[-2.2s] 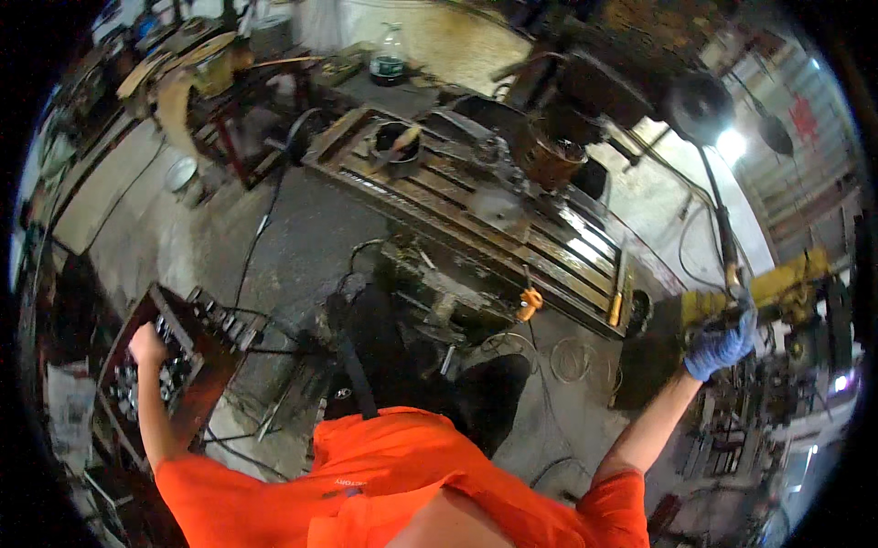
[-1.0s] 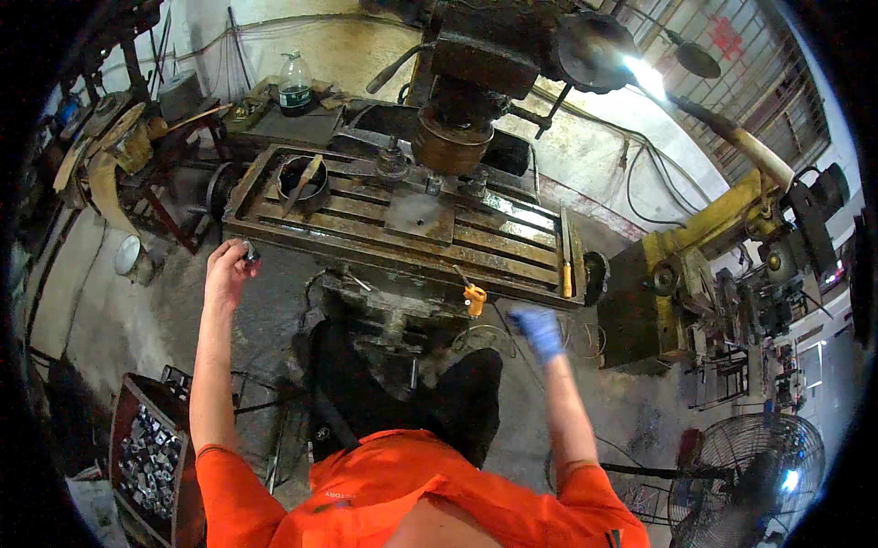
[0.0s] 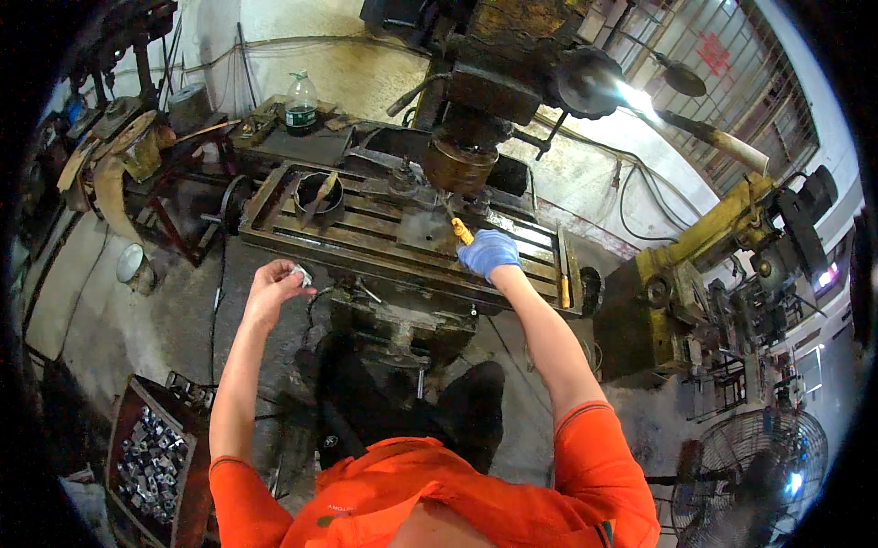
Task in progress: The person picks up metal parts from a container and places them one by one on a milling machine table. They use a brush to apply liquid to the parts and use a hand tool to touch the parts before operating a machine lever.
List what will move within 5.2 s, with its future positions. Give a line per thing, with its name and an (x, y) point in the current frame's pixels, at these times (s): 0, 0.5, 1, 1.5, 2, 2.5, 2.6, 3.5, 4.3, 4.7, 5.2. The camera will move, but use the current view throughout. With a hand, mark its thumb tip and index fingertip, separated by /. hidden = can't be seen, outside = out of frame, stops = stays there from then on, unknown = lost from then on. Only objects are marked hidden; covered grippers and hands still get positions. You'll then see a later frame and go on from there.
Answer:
small square metal nut: (300, 277) (360, 273) (390, 269) (425, 241) (425, 227) (435, 208) stops
orange air blow gun: (461, 230) (473, 228) (478, 234) (493, 295) (478, 301) stops
wooden-handled brush: (320, 196) (320, 196) (320, 196) (320, 196) (320, 196) (320, 196) (320, 196) (320, 196) (320, 196) (319, 194) (401, 202)
long machine feed lever: (697, 129) (697, 129) (697, 129) (697, 129) (697, 129) (697, 129) (697, 129) (653, 171) (646, 180) stops
left hand: (299, 272)/(299, 271) (358, 269)/(359, 261) (389, 270)/(386, 257) (425, 239)/(421, 229) (422, 229)/(423, 220) (434, 215)/(428, 205) (435, 214)/(426, 203) (431, 214)/(420, 207) (431, 213)/(419, 204) (314, 212)/(303, 187) (383, 208)/(385, 208)
right hand: (460, 248)/(481, 251) (471, 244)/(492, 250) (474, 251)/(493, 255) (495, 315)/(514, 316) (470, 313)/(479, 308) (544, 310)/(548, 305) (601, 275)/(604, 266) (728, 250)/(710, 228) (698, 257)/(679, 246) (699, 253)/(679, 241) (703, 249)/(680, 237)

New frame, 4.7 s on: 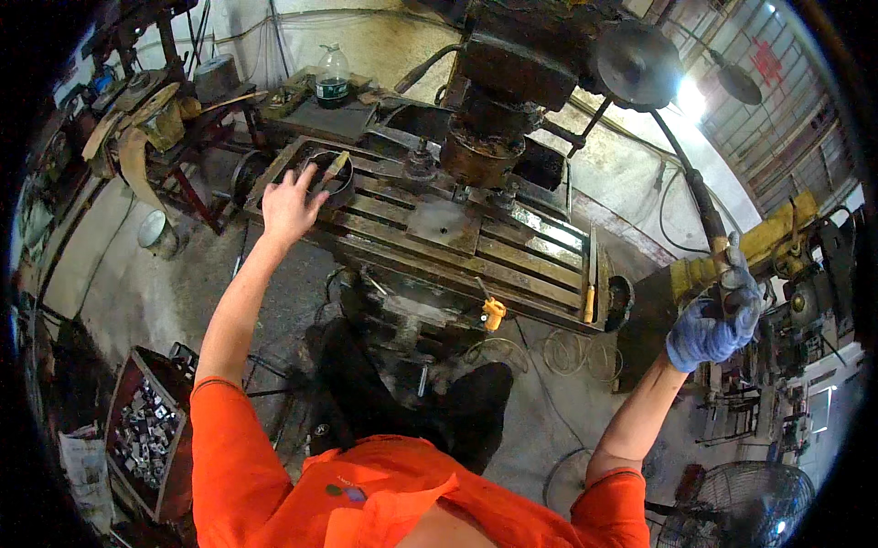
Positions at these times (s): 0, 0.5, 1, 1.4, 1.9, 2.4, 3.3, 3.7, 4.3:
wooden-handled brush: (327, 175) (416, 189) (437, 195) (439, 203) (436, 217) (443, 223) (454, 206) (447, 195) (338, 162)
long machine feed lever: (705, 205) (706, 204) (704, 206) (691, 207) (680, 213) (680, 216) (719, 207) (755, 176) (762, 141)
left hand: (322, 194)/(312, 167) (397, 194)/(400, 194) (431, 199)/(430, 192) (425, 207)/(424, 201) (415, 222)/(414, 217) (427, 229)/(425, 219) (434, 216)/(434, 207) (432, 202)/(433, 196) (323, 177)/(323, 167)
right hand: (748, 302)/(727, 281) (753, 298)/(730, 276) (754, 306)/(725, 297) (733, 300)/(708, 288) (706, 310)/(687, 286) (710, 313)/(692, 277) (766, 296)/(747, 261) (802, 222)/(810, 204) (544, 326)/(550, 317)

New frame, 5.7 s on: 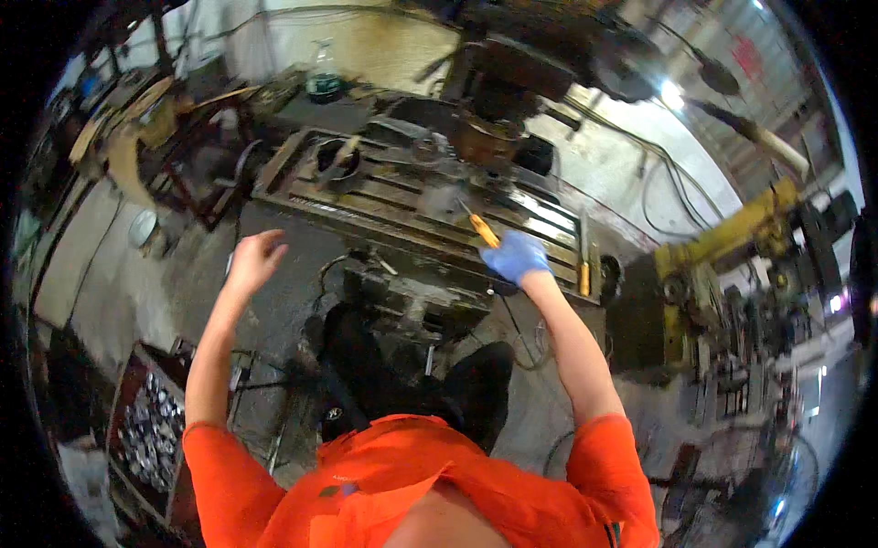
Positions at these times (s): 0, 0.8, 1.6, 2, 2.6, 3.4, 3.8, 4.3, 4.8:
small square metal nut: hidden hidden hidden (153, 329) (450, 206) (474, 186) stops
orange air blow gun: (483, 229) (453, 322) (441, 344) (421, 345) (533, 286) (502, 291) stops
long machine feed lever: (734, 123) (734, 123) (734, 123) (734, 123) (734, 123) (734, 123) (734, 123) (709, 163) (691, 173)
left hand: (285, 247)/(283, 231) (144, 365)/(137, 352) (145, 402)/(139, 395) (145, 326)/(151, 316) (442, 215)/(453, 197) (470, 194)/(469, 183) (465, 188)/(456, 178) stops
right hand: (487, 251)/(505, 252) (453, 352)/(460, 343) (445, 367)/(447, 354) (424, 370)/(430, 353) (519, 299)/(520, 291) (526, 323)/(532, 318) (675, 237)/(679, 226) (791, 262)/(770, 232) (755, 277)/(730, 258)

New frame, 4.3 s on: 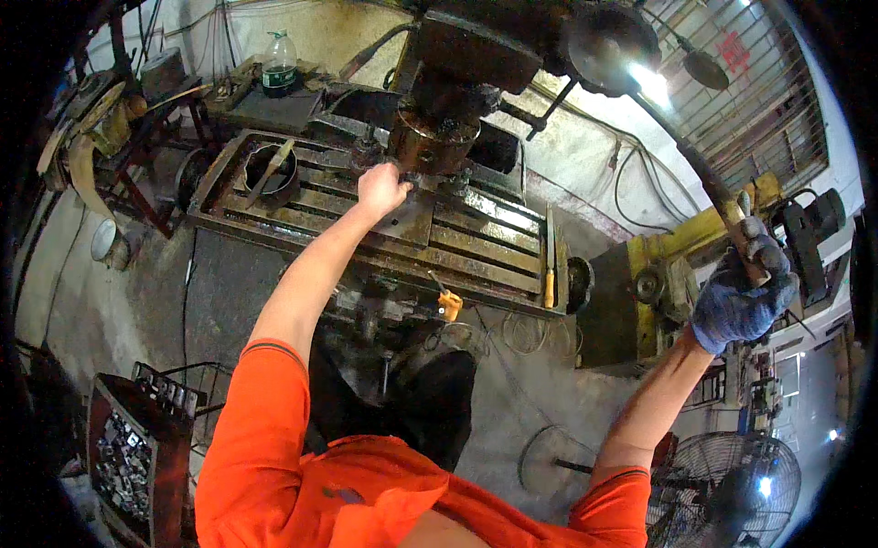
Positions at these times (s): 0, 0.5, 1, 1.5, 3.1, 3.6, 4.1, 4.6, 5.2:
long machine feed lever: (705, 174) (677, 184) (676, 188) (672, 200) (688, 223) (726, 216) (765, 125) hidden hidden
left hand: (406, 190)/(395, 181) (405, 187)/(389, 183) (404, 189)/(386, 186) (381, 197)/(375, 181) (122, 331)/(120, 319) (101, 360)/(98, 352) (204, 271)/(205, 259) (358, 214)/(356, 203) (393, 185)/(385, 167)
right hand: (787, 287)/(765, 250) (742, 301)/(713, 278) (731, 288)/(703, 284) (727, 300)/(691, 299) (721, 294)/(686, 268) (752, 257)/(733, 246) (771, 154)/(775, 146) (546, 364)/(537, 362) (521, 397)/(510, 394)

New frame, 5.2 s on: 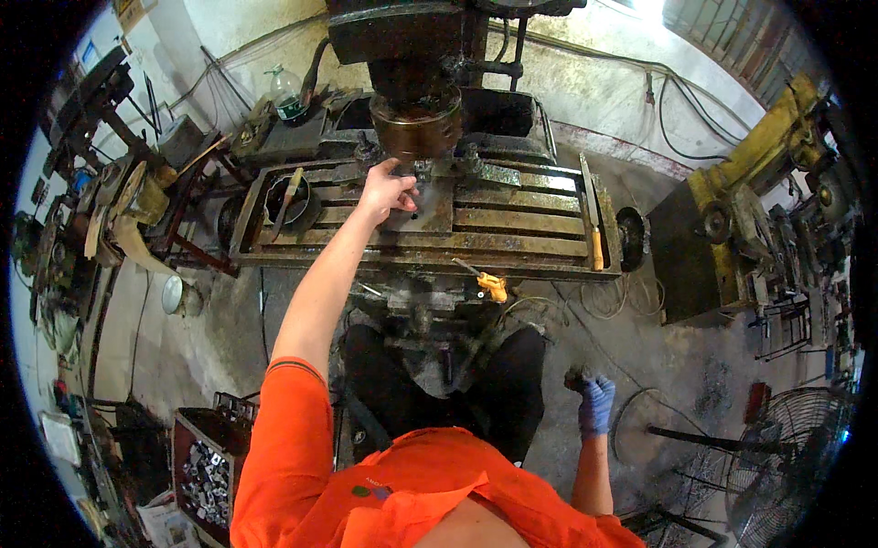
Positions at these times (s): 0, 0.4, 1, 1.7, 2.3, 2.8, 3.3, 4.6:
small square metal nut: (417, 171) (421, 171) (255, 282) (212, 381) (220, 395) (224, 397) stops
orange air blow gun: (491, 285) (491, 285) (491, 285) (496, 281) (527, 283) (239, 425) (208, 437) (221, 430)
left hand: (413, 179)/(403, 163) (422, 183)/(418, 164) (259, 308)/(252, 291) (223, 383)/(204, 357) (233, 400)/(216, 373) (237, 403)/(219, 378) stops
right hand: (586, 375)/(576, 372) (586, 380)/(577, 378) (554, 356)/(547, 361) (497, 283)/(504, 287) (528, 291)/(537, 273) (322, 398)/(326, 377) (277, 406)/(303, 385) (291, 403)/(312, 381)

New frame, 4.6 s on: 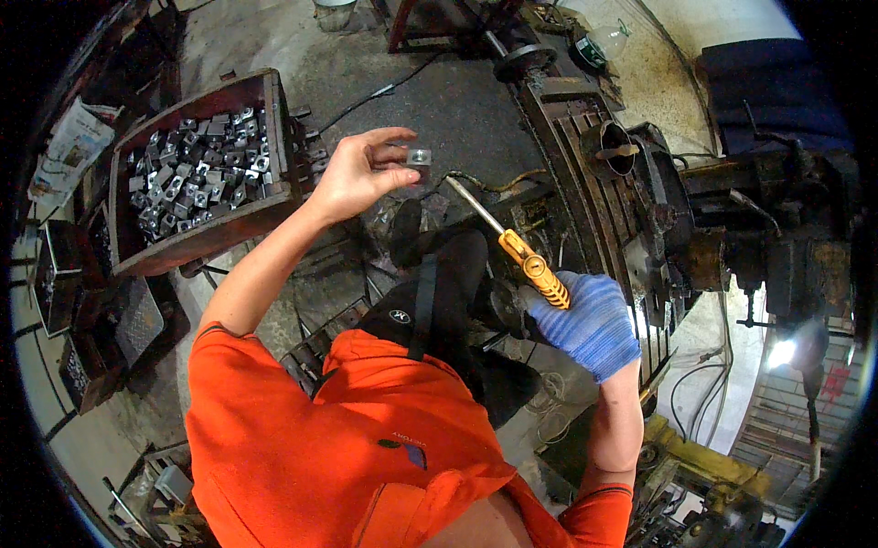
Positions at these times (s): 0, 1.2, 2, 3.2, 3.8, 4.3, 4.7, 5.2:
small square metal nut: (418, 162) (420, 156) (432, 152) (519, 186) (566, 230) (659, 340) (656, 354) (669, 360)
orange air blow gun: (530, 263) (534, 274) (547, 282) (598, 322) (618, 369) (648, 440) (641, 417) (622, 375)
left hand: (414, 179)/(412, 137) (414, 173)/(417, 131) (422, 170)/(420, 129) (498, 191)/(501, 149) (536, 227)/(544, 209) (642, 340)/(648, 326) (643, 350)/(650, 346) (665, 316)/(671, 308)
right hand: (528, 292)/(550, 295) (530, 302)/(554, 310) (539, 309)/(561, 313) (573, 335)/(583, 335) (580, 381)/(585, 376) (615, 426)/(628, 415) (614, 403)/(620, 395) (597, 365)/(605, 357)

